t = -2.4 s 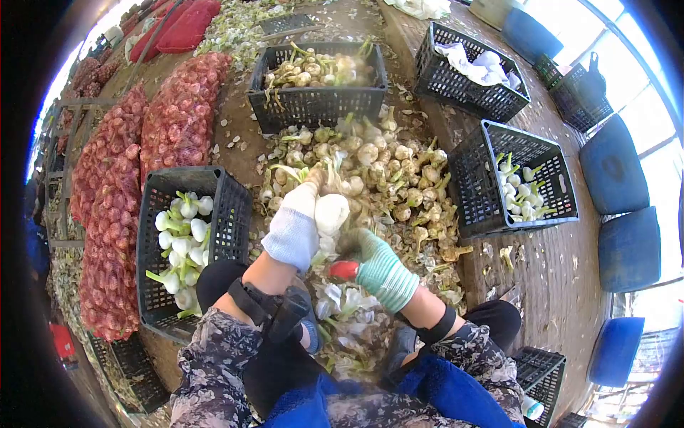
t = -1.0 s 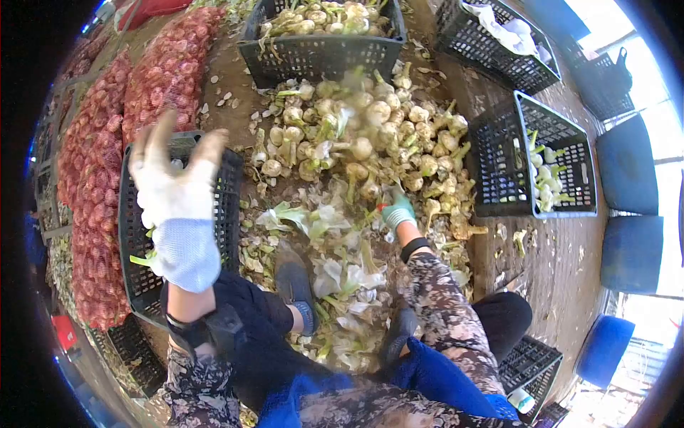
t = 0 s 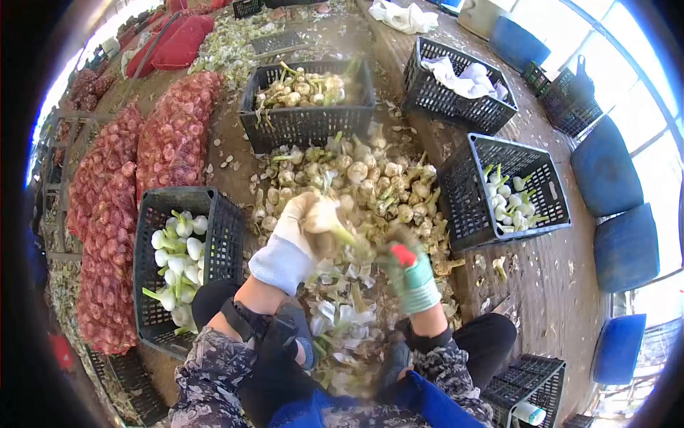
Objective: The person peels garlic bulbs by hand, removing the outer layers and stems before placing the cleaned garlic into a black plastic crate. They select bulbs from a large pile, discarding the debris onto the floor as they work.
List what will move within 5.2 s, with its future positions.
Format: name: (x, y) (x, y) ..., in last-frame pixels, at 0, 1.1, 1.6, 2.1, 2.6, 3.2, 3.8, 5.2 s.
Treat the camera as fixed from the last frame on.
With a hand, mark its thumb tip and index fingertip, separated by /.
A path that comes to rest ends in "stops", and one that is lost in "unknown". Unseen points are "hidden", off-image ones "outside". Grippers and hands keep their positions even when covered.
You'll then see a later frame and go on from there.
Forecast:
red-handled knife: (402, 255) (384, 241) (383, 249) (395, 258) (409, 257) (399, 257) (360, 271) (401, 257)
garlic bulb with stem: (322, 215) (353, 224) (354, 229) (369, 232) (375, 237) (368, 246) (352, 241) hidden
left hand: (312, 193)/(325, 203) (351, 226)/(351, 208) (360, 237)/(353, 212) (378, 245)/(368, 221) (377, 246)/(370, 219) (371, 263)/(373, 223) (359, 242)/(362, 214) (319, 208)/(322, 204)
right hand: (386, 247)/(386, 222) (372, 236)/(370, 224) (371, 244)/(372, 228) (384, 251)/(388, 234) (407, 253)/(400, 245) (387, 249)/(384, 233) (361, 264)/(371, 249) (398, 254)/(407, 259)

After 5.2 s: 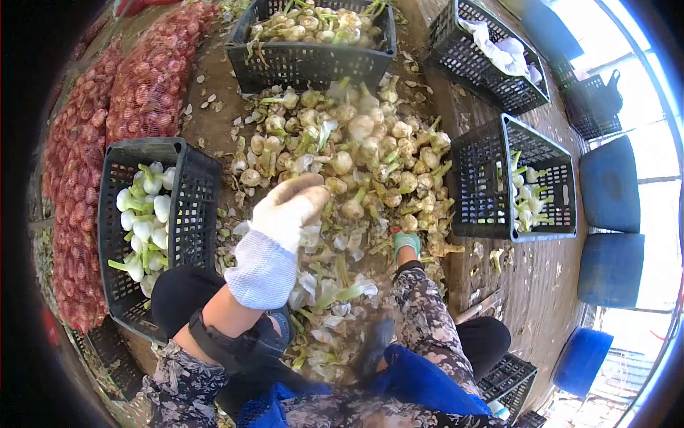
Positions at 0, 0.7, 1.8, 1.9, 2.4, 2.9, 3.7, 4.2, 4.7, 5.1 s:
red-handled knife: (395, 230) (418, 268) (389, 256) (394, 260) (449, 267) (416, 265) (338, 295) (414, 257) (393, 291) (417, 280)
garlic bulb with stem: hidden (375, 232) (354, 239) (358, 236) (385, 248) (371, 259) (345, 245) (319, 254) (344, 289) (351, 295)
left hand: (315, 190)/(319, 181) (382, 261)/(370, 204) (351, 220)/(361, 211) (337, 204)/(364, 224) (385, 282)/(390, 211) (387, 299)/(385, 210) (351, 226)/(362, 196) (332, 217)/(353, 192) (365, 255)/(386, 205) (371, 261)/(392, 207)
right hand: (394, 227)/(402, 233) (423, 249)/(437, 215) (387, 245)/(387, 230) (383, 253)/(386, 231) (439, 266)/(427, 252) (397, 271)/(407, 235) (351, 274)/(360, 259) (396, 258)/(390, 235) (391, 286)/(374, 260) (403, 288)/(389, 253)

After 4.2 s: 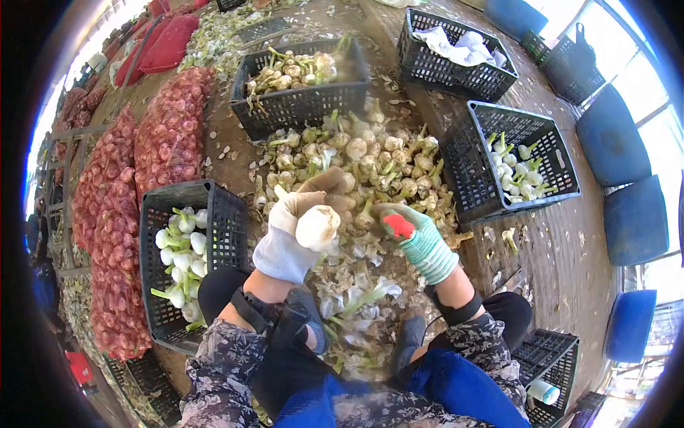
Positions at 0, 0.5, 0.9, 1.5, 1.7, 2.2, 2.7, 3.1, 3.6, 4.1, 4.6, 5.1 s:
red-handled knife: (398, 225) (380, 249) (396, 235) (368, 262) (357, 261) (452, 231) (430, 212) (419, 219) (422, 230) (417, 228) (420, 225) (404, 227)
garlic bulb with stem: (317, 227) (334, 241) (339, 244) (329, 225) (343, 225) (539, 139) hidden hidden hidden hidden hidden hidden
large garlic bulb with stem: hidden hidden hidden hidden hidden hidden (385, 214) (367, 203) (380, 219) (379, 208) (379, 204) (368, 213)
left hand: (320, 196)/(335, 180) (341, 211)/(353, 178) (345, 213)/(356, 178) (330, 192)/(346, 179) (336, 193)/(347, 180) (328, 187)/(335, 183) (355, 197)/(352, 198) (386, 228)/(357, 175) (393, 255)/(371, 193) (399, 245)/(375, 178) (410, 231)/(373, 174) (348, 186)/(371, 198)
right hand: (381, 226)/(376, 212) (373, 240)/(363, 229) (381, 238)/(371, 220) (365, 262)/(366, 232) (349, 254)/(359, 204) (448, 226)/(446, 230) (425, 213)/(424, 208) (399, 212)/(392, 200) (416, 224)/(405, 210) (404, 219)/(398, 205) (406, 222)/(401, 199) (397, 228)/(397, 203)

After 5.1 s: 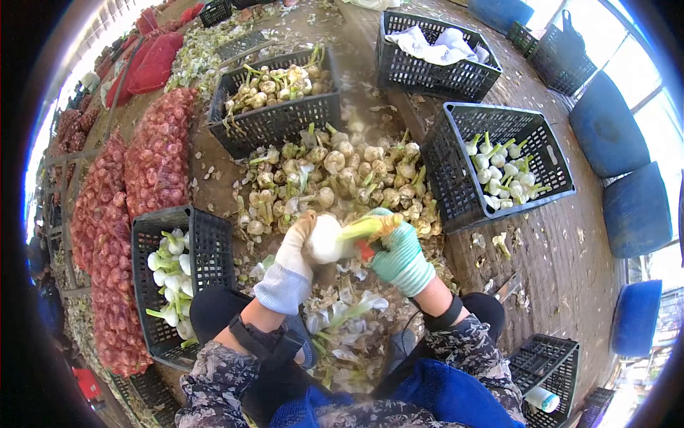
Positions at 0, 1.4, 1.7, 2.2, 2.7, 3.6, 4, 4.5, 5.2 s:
red-handled knife: (364, 250) (392, 245) (386, 246) (386, 230) (353, 264) (391, 223) (364, 252) (343, 271) (361, 256)
large garlic bulb with stem: (325, 239) (348, 243) (353, 253) (330, 252) (332, 248) (333, 241) (322, 253) (310, 257) (210, 247)
left hand: (300, 213)/(329, 222) (348, 263)/(346, 217) (347, 268)/(350, 225) (324, 231)/(335, 221) (321, 219)/(327, 218) (308, 232)/(319, 218) (295, 212)/(312, 214) (276, 219)/(294, 218) (160, 228)/(143, 223)
right hand: (357, 252)/(356, 225) (379, 243)/(375, 242) (376, 249)/(376, 243) (369, 229)/(368, 225) (342, 259)/(351, 242) (383, 217)/(382, 213) (347, 256)/(343, 240) (333, 257)/(339, 225) (359, 256)/(362, 244)

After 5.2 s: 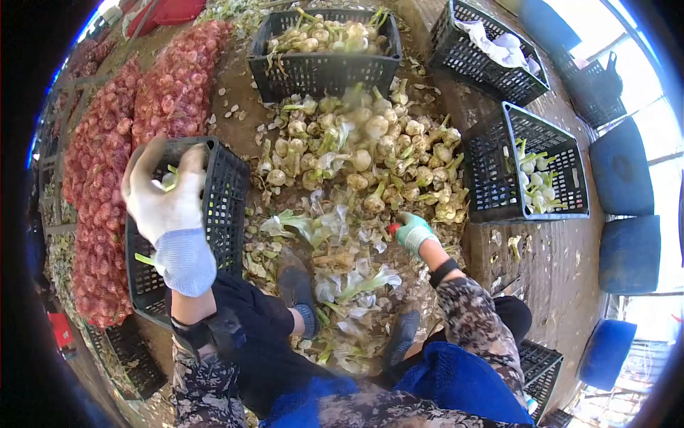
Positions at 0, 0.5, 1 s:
large garlic bulb with stem: (254, 185) (163, 158) hidden
left hand: (193, 149)/(167, 140) (291, 162)/(286, 153) (360, 170)/(377, 176)
right hand: (392, 228)/(395, 216) (368, 199)/(368, 191) (375, 206)/(398, 152)

